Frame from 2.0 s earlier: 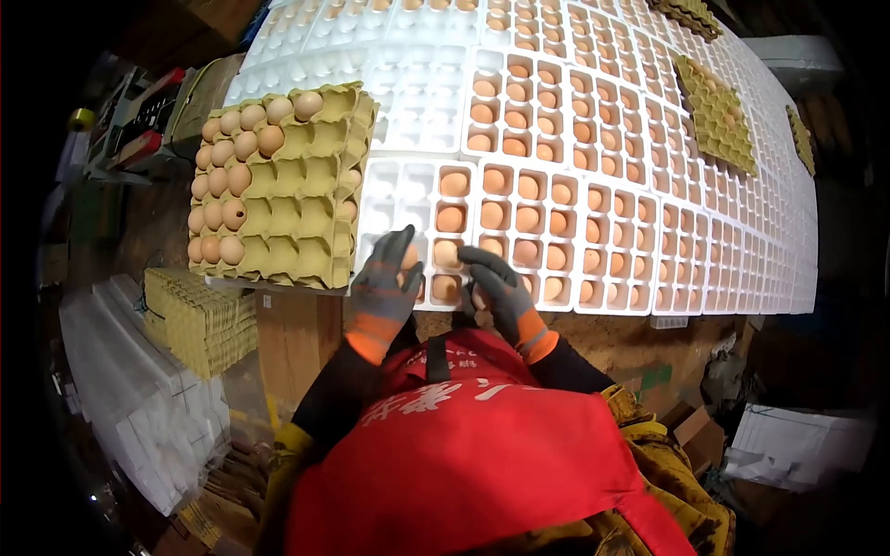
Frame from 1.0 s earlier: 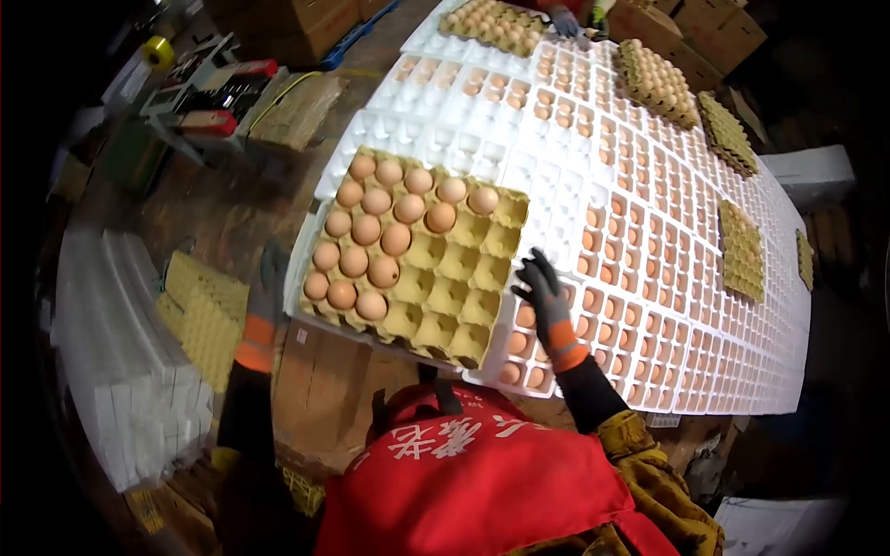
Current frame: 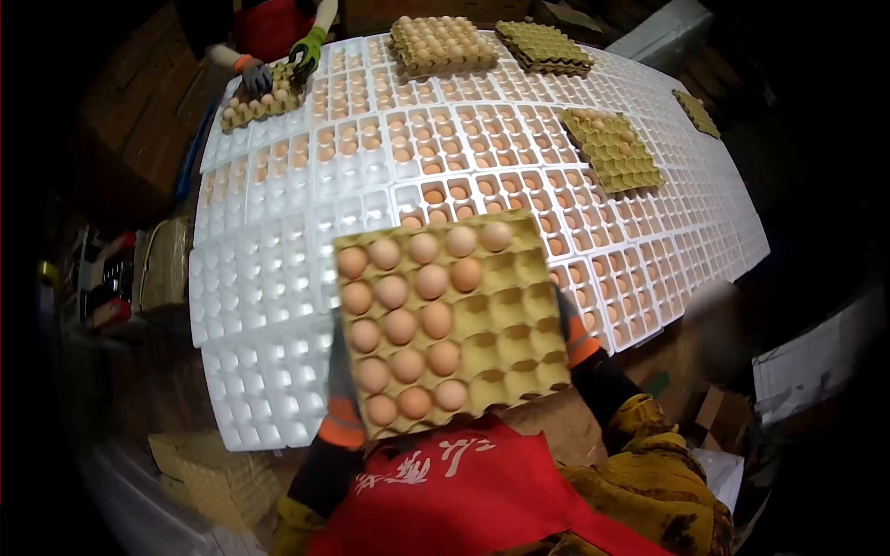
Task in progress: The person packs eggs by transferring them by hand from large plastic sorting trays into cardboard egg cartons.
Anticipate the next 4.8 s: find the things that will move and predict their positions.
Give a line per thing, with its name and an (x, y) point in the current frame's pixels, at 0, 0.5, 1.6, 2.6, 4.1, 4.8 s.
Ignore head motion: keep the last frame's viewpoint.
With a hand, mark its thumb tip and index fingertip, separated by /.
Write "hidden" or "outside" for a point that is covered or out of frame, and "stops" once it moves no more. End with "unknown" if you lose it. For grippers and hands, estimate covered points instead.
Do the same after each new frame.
yellow cardboard egg tray: (451, 320) (559, 274) stops
stack of yellow cardboard egg trays: (451, 328) hidden hidden (493, 291) stops
handful of brown eggs: hidden hidden (547, 332) (289, 307) (280, 308) (280, 308)
handful of brown eggs: hidden hidden (619, 275) (348, 303) (362, 288) (362, 288)
left hand: (336, 339)/(348, 319) (490, 300)/(479, 281) (556, 334)/(554, 306) (297, 317)/(283, 302) (243, 391)/(223, 369) (520, 295)/(523, 264)
right hand: (541, 279)/(532, 267) (632, 240)/(627, 229) (623, 285)/(610, 251) (340, 315)/(343, 285) (324, 385)/(308, 351) (591, 271)/(593, 246)

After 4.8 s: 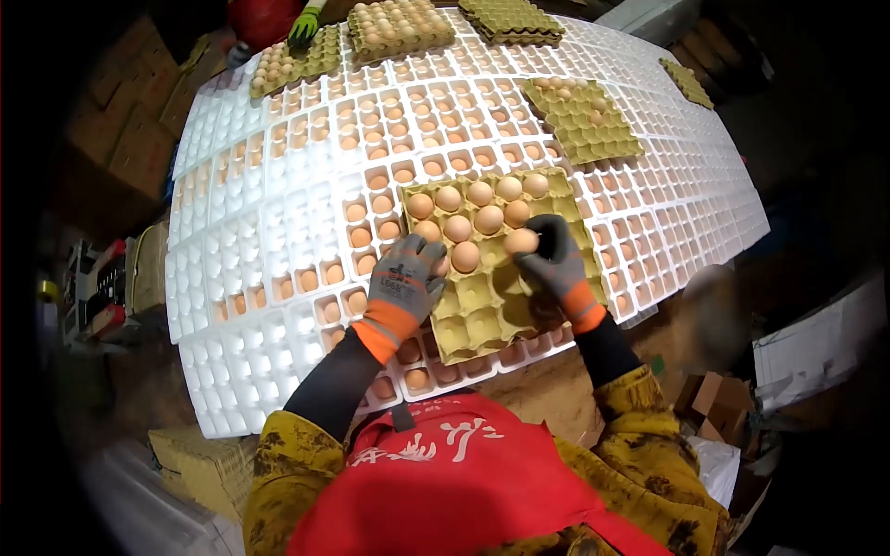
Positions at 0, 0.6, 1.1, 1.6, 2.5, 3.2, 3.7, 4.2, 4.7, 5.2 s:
handful of brown eggs: (437, 261) (431, 233) (420, 204) (232, 347) (233, 337) hidden hidden hidden hidden hidden
handful of brown eggs: (521, 243) (517, 222) (469, 216) (288, 345) hidden hidden hidden hidden hidden hidden
handful of brown eggs: hidden hidden hidden hidden hidden (439, 194) (467, 185) (456, 192) (488, 190) (236, 366)
handful of brown eggs: hidden hidden hidden hidden hidden (523, 205) (558, 182) (536, 177) (573, 177) (278, 368)
left hand: (442, 284)/(441, 250) (431, 244)/(432, 215) (423, 221)/(417, 187) (248, 346)/(229, 335) (211, 335)/(209, 324) (414, 247)/(405, 210) (463, 171)/(469, 161) (451, 196)/(454, 173) (490, 207)/(481, 179) (250, 370)/(232, 355)
right hand: (522, 254)/(527, 225) (511, 233)/(499, 206) (473, 229)/(473, 198) (290, 359)/(286, 324) (262, 368)/(250, 353) (519, 231)/(508, 202) (551, 186)/(544, 166) (531, 190)/(524, 159) (572, 186)/(568, 170) (288, 384)/(277, 350)

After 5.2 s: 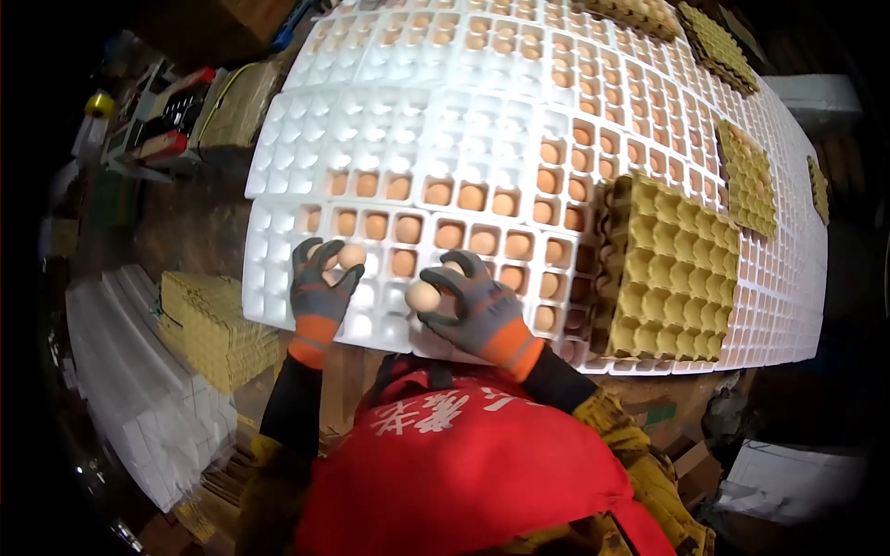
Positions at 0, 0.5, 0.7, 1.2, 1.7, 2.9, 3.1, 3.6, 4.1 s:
yellow cardboard egg tray: (679, 272) (679, 272) (679, 272) (679, 272) (670, 281) (733, 308) stops
handful of brown eggs: (428, 295) (427, 274) (421, 299) hidden hidden hidden hidden hidden hidden
handful of brown eggs: hidden hidden hidden hidden hidden (609, 319) (617, 311) (631, 277) (460, 273)
handful of brown eggs: hidden hidden hidden hidden hidden (697, 348) (674, 337) (678, 302) (618, 307)
left hand: (360, 271)/(345, 245) (341, 258)/(343, 230) (328, 253)/(326, 225) (380, 296)/(376, 268) (615, 319)/(614, 276) (627, 333)/(633, 312) (630, 339)/(644, 317) (642, 288)/(651, 262) (475, 295)/(457, 263)
right hand: (435, 318)/(438, 273) (426, 303)/(420, 276) (421, 308)/(421, 283) (481, 323)/(472, 290) (728, 325)/(729, 317) (701, 358)/(701, 335) (670, 341)/(675, 320) (677, 316)/(685, 288) (604, 326)/(618, 290)

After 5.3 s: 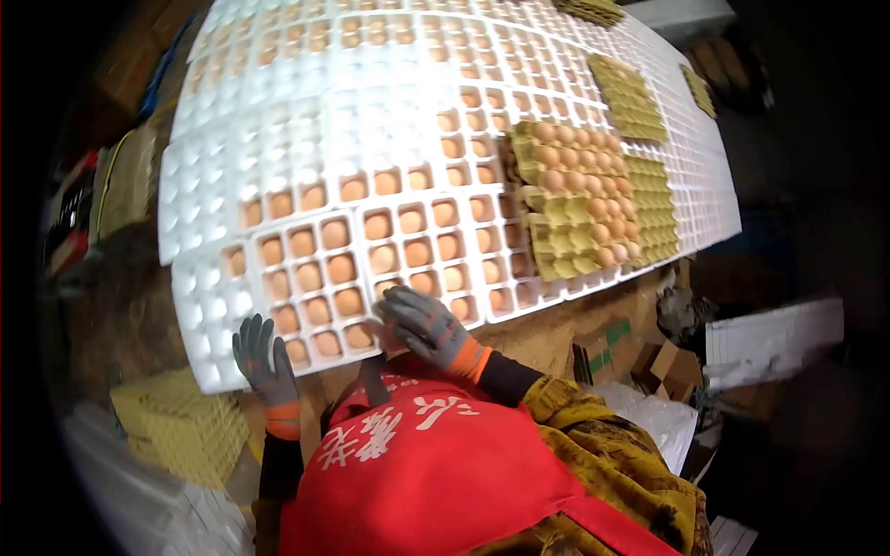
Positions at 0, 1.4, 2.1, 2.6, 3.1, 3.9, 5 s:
handful of brown eggs: hidden (559, 174) (598, 184) (246, 352) (236, 330) (245, 349) hidden
handful of brown eggs: hidden (665, 208) (654, 219) (330, 310) (213, 306) (204, 288) hidden
left hand: (278, 339)/(272, 321) (595, 169)/(587, 154) (607, 198)/(600, 174) (258, 355)/(234, 347) (217, 340)/(197, 322) (211, 357)/(188, 357) (576, 237)/(582, 209)
right hand: (408, 328)/(393, 302) (653, 217)/(648, 191) (658, 225)/(647, 207) (349, 323)/(327, 289) (214, 315)/(203, 300) (262, 288)/(241, 264) (675, 246)/(668, 229)

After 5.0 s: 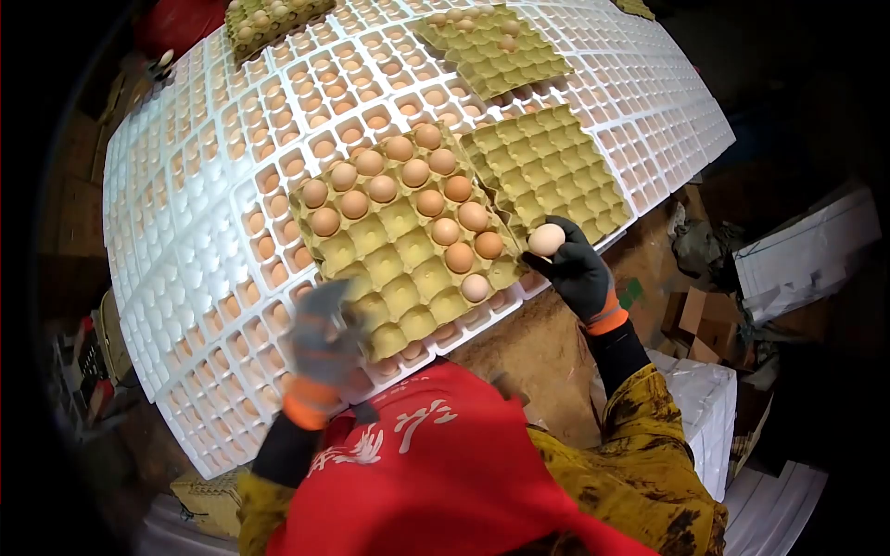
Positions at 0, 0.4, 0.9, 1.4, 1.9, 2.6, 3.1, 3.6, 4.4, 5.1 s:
handful of brown eggs: (547, 240) (495, 242) (476, 215) (490, 231) (490, 219) (196, 299) (210, 287) hidden hidden hidden
handful of brown eggs: (467, 274) (478, 282) (461, 257) (427, 205) (409, 194) (177, 314) (179, 324) hidden hidden hidden
handful of brown eggs: hidden hidden hidden hidden hidden hidden hidden hidden (354, 201) (377, 186)
handful of brown eggs: hidden hidden hidden hidden hidden hidden hidden (431, 233) (491, 159) (435, 155)
left hand: (348, 326)/(340, 290) (483, 295)/(482, 274) (469, 273)/(456, 237) (422, 206)/(424, 197) (404, 210)/(391, 195) (181, 321)/(171, 309) (167, 329)/(161, 314) (182, 295)/(168, 281) (366, 222)/(357, 185) (385, 201)/(367, 179)
right hand: (557, 249)/(543, 224) (505, 252)/(501, 219) (486, 235)/(475, 206) (490, 242)/(491, 212) (477, 236)/(486, 202) (191, 300)/(190, 283) (219, 283)/(206, 266) (405, 238)/(423, 199) (482, 169)/(474, 140) (432, 167)/(437, 144)

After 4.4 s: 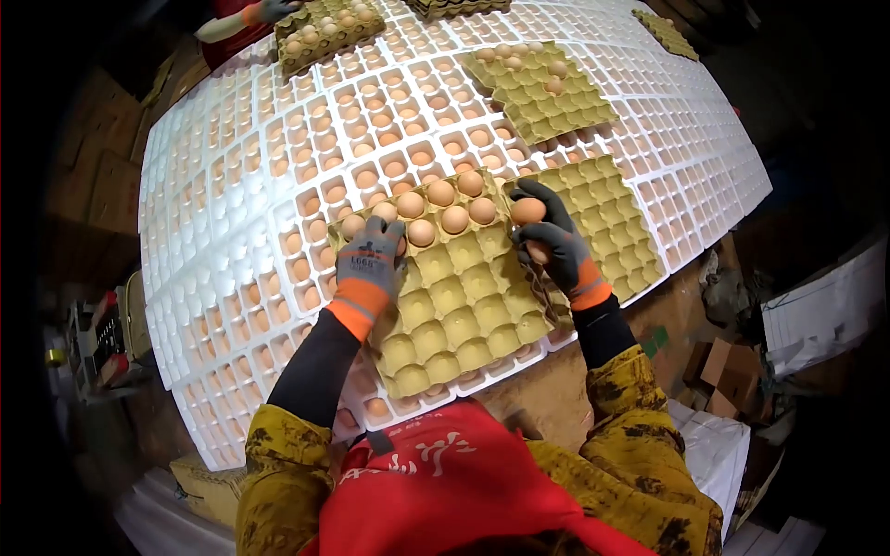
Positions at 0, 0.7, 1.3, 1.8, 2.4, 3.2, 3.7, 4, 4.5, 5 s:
handful of brown eggs: (392, 242) (416, 230) (194, 308) (174, 314) hidden hidden hidden hidden hidden hidden
handful of brown eggs: (530, 220) (476, 208) (217, 298) (238, 260) hidden hidden hidden hidden hidden hidden
handful of brown eggs: hidden hidden hidden hidden hidden (355, 226) (410, 204) (400, 203) (203, 293) (189, 275)
handful of brown eggs: hidden hidden hidden hidden hidden (521, 183) (487, 171) (441, 188) (284, 217) (246, 233)
left hand: (402, 264)/(396, 227) (423, 247)/(407, 223) (201, 311)/(187, 302) (174, 307)/(163, 293) (202, 301)/(203, 296) (359, 242)/(352, 211) (413, 216)/(407, 191) (401, 217)/(389, 193) (209, 295)/(195, 284) (193, 260)/(185, 249)
right hand: (520, 230)/(515, 197) (472, 220)/(478, 196) (217, 308)/(217, 283) (230, 251)/(225, 236) (254, 334)/(241, 311) (504, 187)/(502, 163) (485, 186)/(475, 159) (449, 194)/(436, 180) (285, 232)/(283, 201) (239, 231)/(240, 221)

